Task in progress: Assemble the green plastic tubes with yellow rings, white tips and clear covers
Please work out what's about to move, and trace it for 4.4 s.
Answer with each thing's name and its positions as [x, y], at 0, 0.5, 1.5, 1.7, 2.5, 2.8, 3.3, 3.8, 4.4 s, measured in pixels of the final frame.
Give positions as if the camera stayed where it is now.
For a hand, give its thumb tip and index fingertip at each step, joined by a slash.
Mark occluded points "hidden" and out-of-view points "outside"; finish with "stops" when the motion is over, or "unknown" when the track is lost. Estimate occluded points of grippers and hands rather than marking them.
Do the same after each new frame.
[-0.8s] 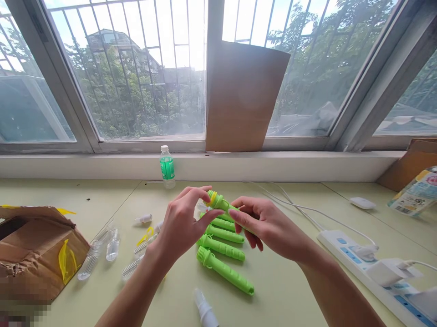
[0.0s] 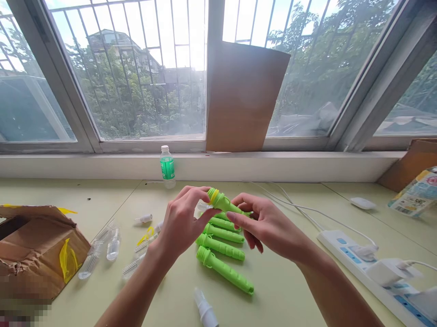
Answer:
green plastic tube: [234, 210] [232, 211] [232, 210] [232, 213] [232, 210] [233, 214] [231, 212] [233, 213] [240, 219]
right hand: [228, 212]/[229, 218] [231, 207]/[230, 224] [226, 216]/[230, 218] [228, 212]/[229, 222] [226, 216]/[228, 222] [228, 212]/[228, 223] [231, 208]/[230, 227] [233, 205]/[231, 227] [236, 203]/[234, 226]

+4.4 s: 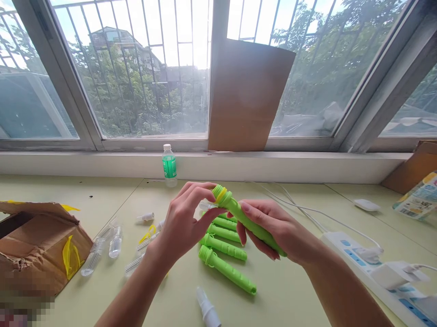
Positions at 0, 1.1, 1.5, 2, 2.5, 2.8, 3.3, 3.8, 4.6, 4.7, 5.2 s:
green plastic tube: [247, 219] [242, 217] [243, 221] [245, 219] [241, 215] [241, 214] [234, 211] [235, 213] [238, 216] stops
left hand: [223, 208]/[218, 205] [221, 207]/[218, 202] [221, 208]/[218, 205] [223, 211]/[220, 199] [218, 206]/[218, 201] [217, 205]/[219, 197] [215, 203]/[218, 198] stops
right hand: [242, 203]/[239, 226] [235, 207]/[231, 223] [233, 212]/[232, 223] [234, 210]/[230, 212] [234, 204]/[227, 217] [229, 216]/[227, 209] [228, 211]/[226, 221] [225, 217]/[223, 212] [228, 209]/[225, 211] [229, 207]/[225, 211] [232, 205]/[232, 220]

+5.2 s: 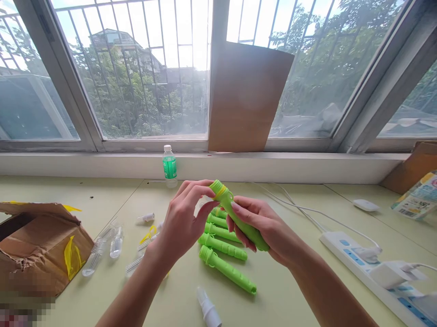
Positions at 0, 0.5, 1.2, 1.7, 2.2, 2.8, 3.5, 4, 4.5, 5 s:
left hand: [214, 203]/[217, 198] [215, 203]/[217, 197] [220, 210]/[220, 196] [216, 205]/[219, 198] [216, 206]/[220, 202] [214, 203]/[218, 200] [215, 203]/[219, 199] [222, 210]/[220, 200] [218, 205]/[220, 201] [216, 205]/[219, 201]
right hand: [232, 205]/[232, 220] [233, 203]/[231, 220] [232, 207]/[228, 211] [233, 202]/[231, 219] [231, 210]/[235, 220] [230, 207]/[228, 221] [232, 205]/[226, 217] [231, 209]/[224, 209] [235, 206]/[229, 219] [227, 216]/[230, 219]

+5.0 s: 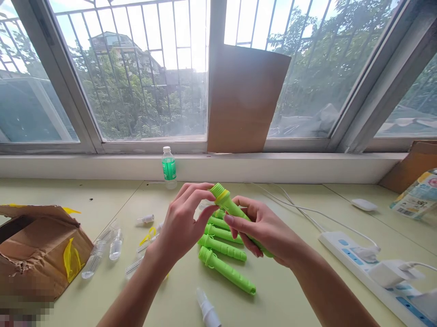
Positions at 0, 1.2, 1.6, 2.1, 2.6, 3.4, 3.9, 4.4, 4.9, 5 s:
left hand: [214, 206]/[216, 201] [217, 207]/[216, 201] [213, 205]/[216, 202] [215, 207]/[219, 201] [216, 209]/[220, 202] [217, 208]/[219, 202] [211, 203]/[205, 203] [196, 224]/[193, 216] [216, 264]/[213, 247] [208, 244]/[205, 234]
right hand: [225, 216]/[228, 219] [231, 205]/[224, 220] [229, 213]/[225, 214] [231, 206]/[227, 221] [234, 203]/[229, 221] [231, 206]/[235, 225] [234, 197]/[238, 218] [231, 199]/[235, 220] stops

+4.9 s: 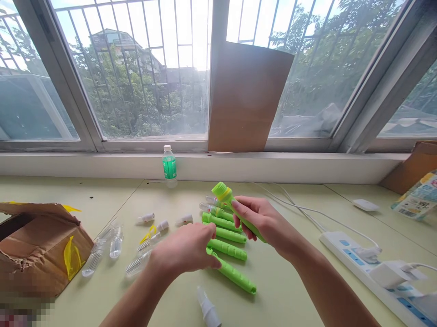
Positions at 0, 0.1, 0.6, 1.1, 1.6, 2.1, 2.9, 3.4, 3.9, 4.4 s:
green plastic tube: [239, 212] [238, 211] [239, 212] [239, 210] [237, 207] [234, 209] [235, 213] [238, 221] stops
yellow ring: [225, 194] [224, 193] [224, 194] [225, 193] [224, 199] [220, 204] [220, 207] [223, 209] [226, 205] [229, 206]
white tip with red dot: [184, 220] [185, 220] [186, 218] [190, 209] [189, 188] [187, 185] [201, 200] [200, 196] [203, 190] [205, 190]
left hand: [217, 263]/[213, 246] [208, 243]/[205, 233] [183, 224]/[187, 215] [187, 209]/[191, 206] [183, 181]/[182, 184] [180, 178]/[176, 175] [198, 196]/[193, 188] [198, 196]/[194, 183] [173, 212]/[168, 206] [160, 242]/[162, 227]
right hand: [234, 201]/[239, 222] [234, 200]/[238, 222] [234, 200]/[239, 223] [234, 200]/[238, 221] [229, 210]/[225, 211] [228, 215]/[224, 213] [228, 218]/[227, 223] [231, 215]/[231, 230] [235, 214]/[234, 228] [237, 214]/[234, 229]

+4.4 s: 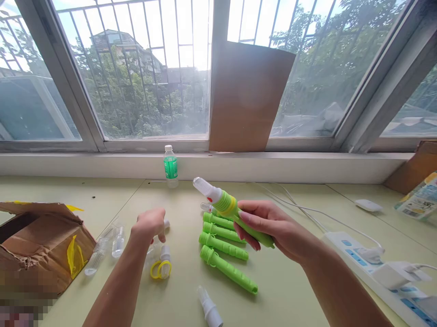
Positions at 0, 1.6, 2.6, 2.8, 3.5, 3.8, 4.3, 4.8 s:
green plastic tube: [243, 220] [247, 215] [238, 212] [233, 220] [238, 209] [239, 218] [237, 217] [236, 219]
yellow ring: [230, 205] [236, 201] [226, 205] [220, 217] [222, 207] [221, 216] [218, 215] [216, 217]
white tip with red dot: [207, 190] [214, 184] [205, 194] [201, 209] [204, 208] [203, 213] [200, 213] [199, 216]
clear plastic cover: [152, 243] hidden [171, 176] [193, 204] [199, 202] [202, 210] [200, 211] [199, 214]
right hand: [239, 214]/[235, 228] [245, 209]/[242, 223] [234, 213]/[235, 225] [229, 222]/[229, 232] [238, 218]/[230, 207] [245, 224]/[242, 218] [238, 227]/[234, 220] [237, 220]/[240, 227]

